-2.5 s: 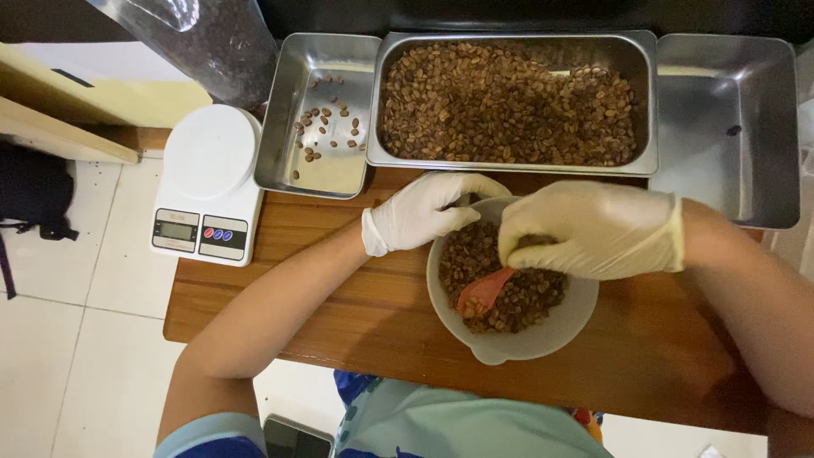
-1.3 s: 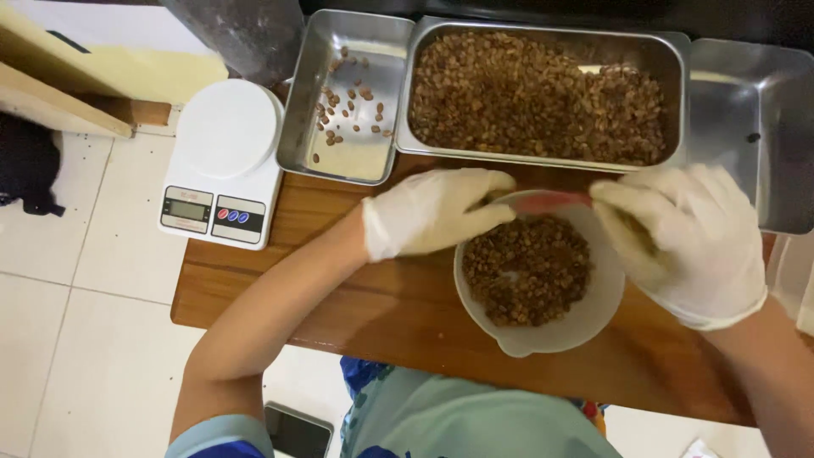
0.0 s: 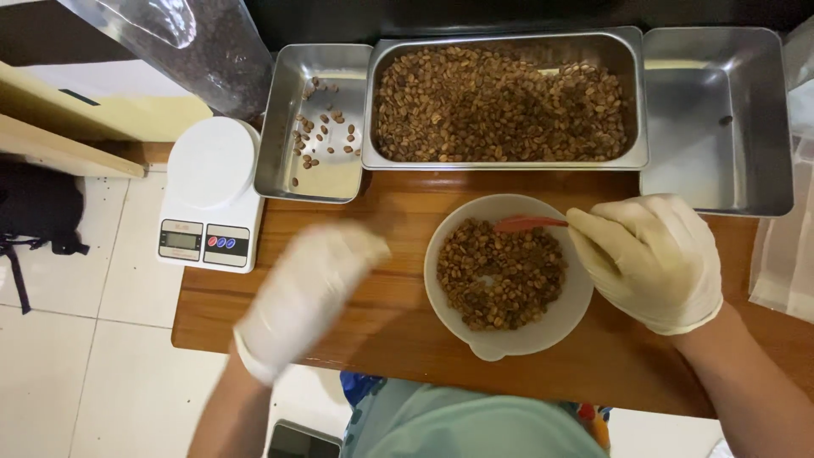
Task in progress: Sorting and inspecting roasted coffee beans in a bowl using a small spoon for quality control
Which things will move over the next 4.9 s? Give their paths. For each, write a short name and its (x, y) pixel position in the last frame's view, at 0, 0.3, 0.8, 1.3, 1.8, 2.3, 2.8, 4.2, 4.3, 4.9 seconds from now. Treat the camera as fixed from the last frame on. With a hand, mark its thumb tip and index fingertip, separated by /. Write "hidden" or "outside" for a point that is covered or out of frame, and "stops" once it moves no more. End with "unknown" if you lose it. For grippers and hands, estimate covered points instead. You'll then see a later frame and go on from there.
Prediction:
small red plastic spoon: (521, 224) (525, 224) (486, 221) (533, 179) (497, 223) (488, 227) (490, 234) (502, 213) (490, 224) (507, 221)
left hand: (363, 264)/(388, 248) (308, 152)/(326, 131) (441, 247)/(449, 221) (451, 230)/(487, 197) (450, 229)/(473, 203) (449, 224)/(468, 191) (449, 226)/(472, 196) (438, 228)/(468, 203) (441, 225)/(467, 201) (446, 224)/(469, 196)
right hand: (578, 218)/(577, 214) (577, 232)/(583, 212) (531, 212)/(524, 204) (587, 191)/(573, 178) (545, 230)/(544, 229) (533, 234)/(532, 231) (541, 226)/(538, 236) (561, 207)/(571, 238) (547, 215)/(551, 228) (542, 240)/(554, 238)

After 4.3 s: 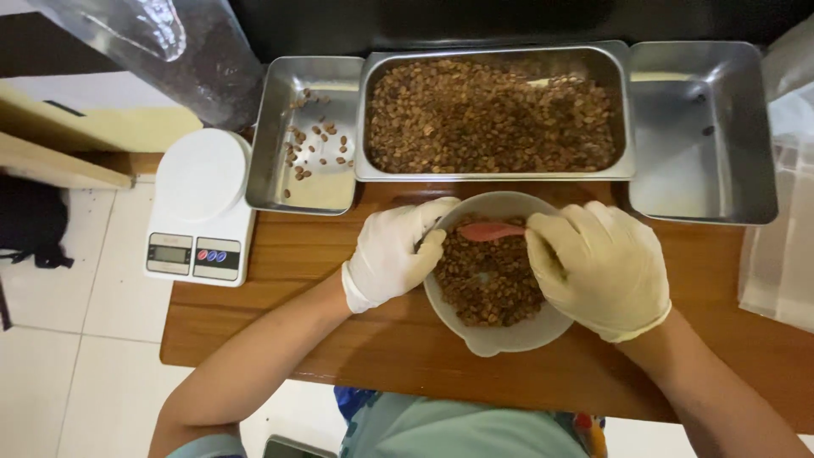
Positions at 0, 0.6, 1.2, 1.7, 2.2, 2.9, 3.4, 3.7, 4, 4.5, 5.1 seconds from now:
small red plastic spoon: (485, 232) (501, 228) (499, 226) (610, 136) (686, 88) (494, 218) (503, 245) (498, 249) (491, 259) (498, 243) (494, 257)
right hand: (541, 222)/(545, 235) (536, 248)/(548, 245) (540, 230)/(542, 235) (678, 154)/(659, 165) (737, 118)/(725, 120) (539, 238)/(543, 231) (543, 245)/(549, 251) (538, 249)/(543, 256) (530, 250)/(535, 254) (541, 242)/(547, 249) (532, 245)/(542, 254)

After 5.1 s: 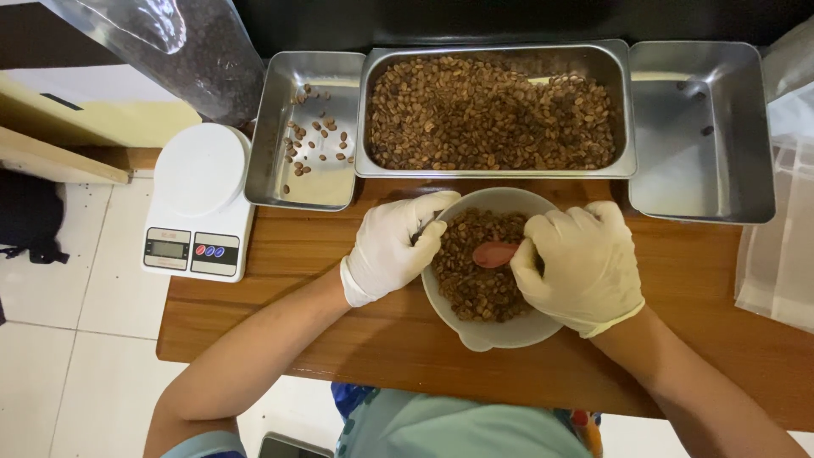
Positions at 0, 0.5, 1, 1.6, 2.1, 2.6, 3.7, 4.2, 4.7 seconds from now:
small red plastic spoon: (495, 254) (496, 253) (487, 266) (474, 264) (481, 263) (475, 272) (479, 263) (489, 265) (484, 268)
right hand: (532, 243)/(542, 252) (535, 244)/(541, 254) (521, 251)/(525, 255) (511, 246)/(515, 255) (513, 252)/(523, 255) (511, 253)/(521, 270) (511, 254)/(523, 262) (526, 251)/(532, 260) (520, 250)/(529, 261)

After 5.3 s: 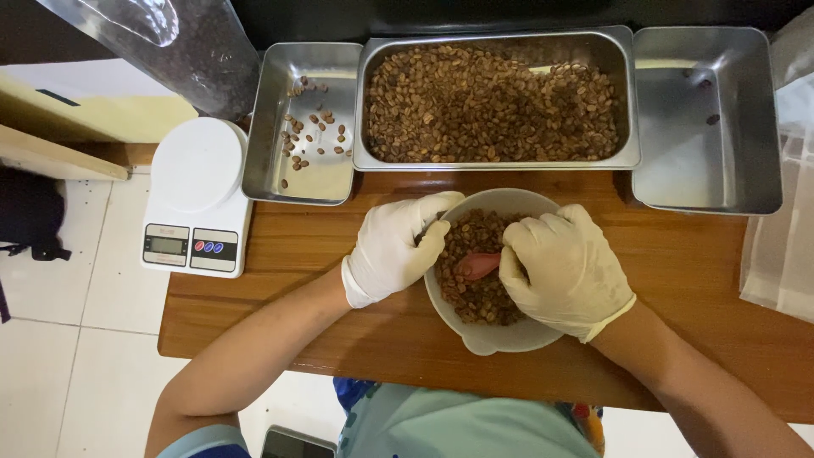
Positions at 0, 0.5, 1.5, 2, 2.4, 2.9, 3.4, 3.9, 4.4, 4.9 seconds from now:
small red plastic spoon: (478, 265) (469, 270) (466, 276) (376, 149) (401, 152) (501, 247) (495, 245) (489, 254) (504, 258) (507, 251)
left hand: (446, 220)/(465, 199) (444, 218)/(467, 200) (447, 219)/(464, 199) (447, 219)/(443, 210) (440, 220)/(444, 210) (443, 217)/(465, 201) (441, 213)/(460, 203) stops
right hand: (506, 247)/(522, 256) (500, 249)/(516, 267) (497, 252)/(512, 267) (412, 129)/(420, 146) (467, 131)/(460, 139) (556, 237)/(563, 249) (546, 240)/(544, 253) (546, 238)/(554, 251) (531, 234)/(557, 246) (599, 207)/(605, 217)

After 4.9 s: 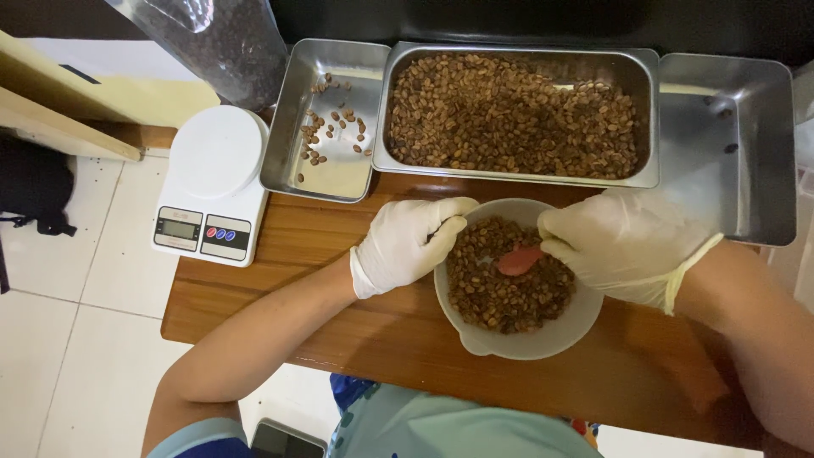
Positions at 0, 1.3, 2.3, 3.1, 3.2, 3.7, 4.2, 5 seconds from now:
small red plastic spoon: (519, 261) (490, 271) (479, 275) (467, 272) (466, 277) (473, 275) (474, 272) (401, 153)
right hand: (616, 224)/(621, 235) (539, 251)/(547, 262) (513, 255)/(525, 254) (500, 252)/(514, 251) (497, 255)/(512, 258) (503, 252)/(511, 254) (503, 252)/(516, 250) (443, 134)/(460, 164)

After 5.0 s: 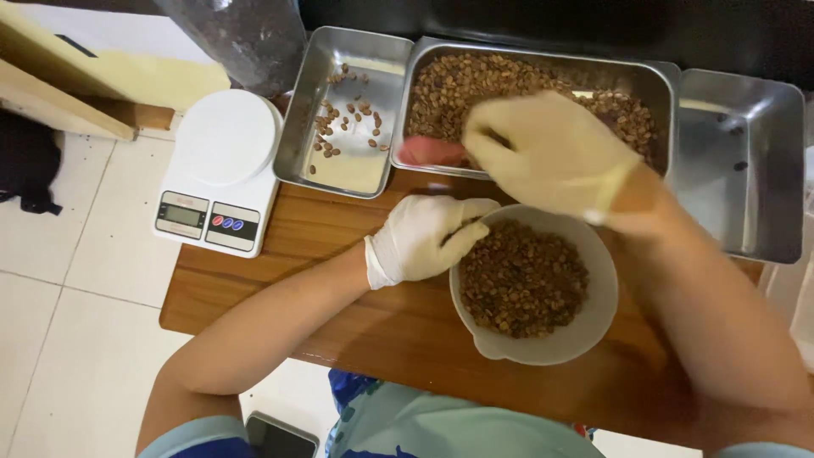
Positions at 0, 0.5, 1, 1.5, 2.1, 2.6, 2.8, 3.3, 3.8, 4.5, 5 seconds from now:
small red plastic spoon: (430, 151) (482, 155) (528, 248) (511, 247) (506, 251) (508, 244) (504, 245) (515, 255) (519, 246) (501, 256) (494, 263)
left hand: (484, 227)/(500, 212) (471, 233)/(489, 210) (471, 236)/(504, 215) (467, 233)/(498, 212) (473, 233)/(503, 206) stops
right hand: (476, 135)/(489, 166) (528, 148)/(553, 167) (580, 238)/(584, 249) (558, 240)/(563, 260) (527, 240)/(564, 243) (543, 243)/(562, 253) (543, 246)/(555, 260) (542, 239)/(564, 247) (549, 228)/(567, 244) (524, 236)/(556, 245) (524, 242)/(549, 254)

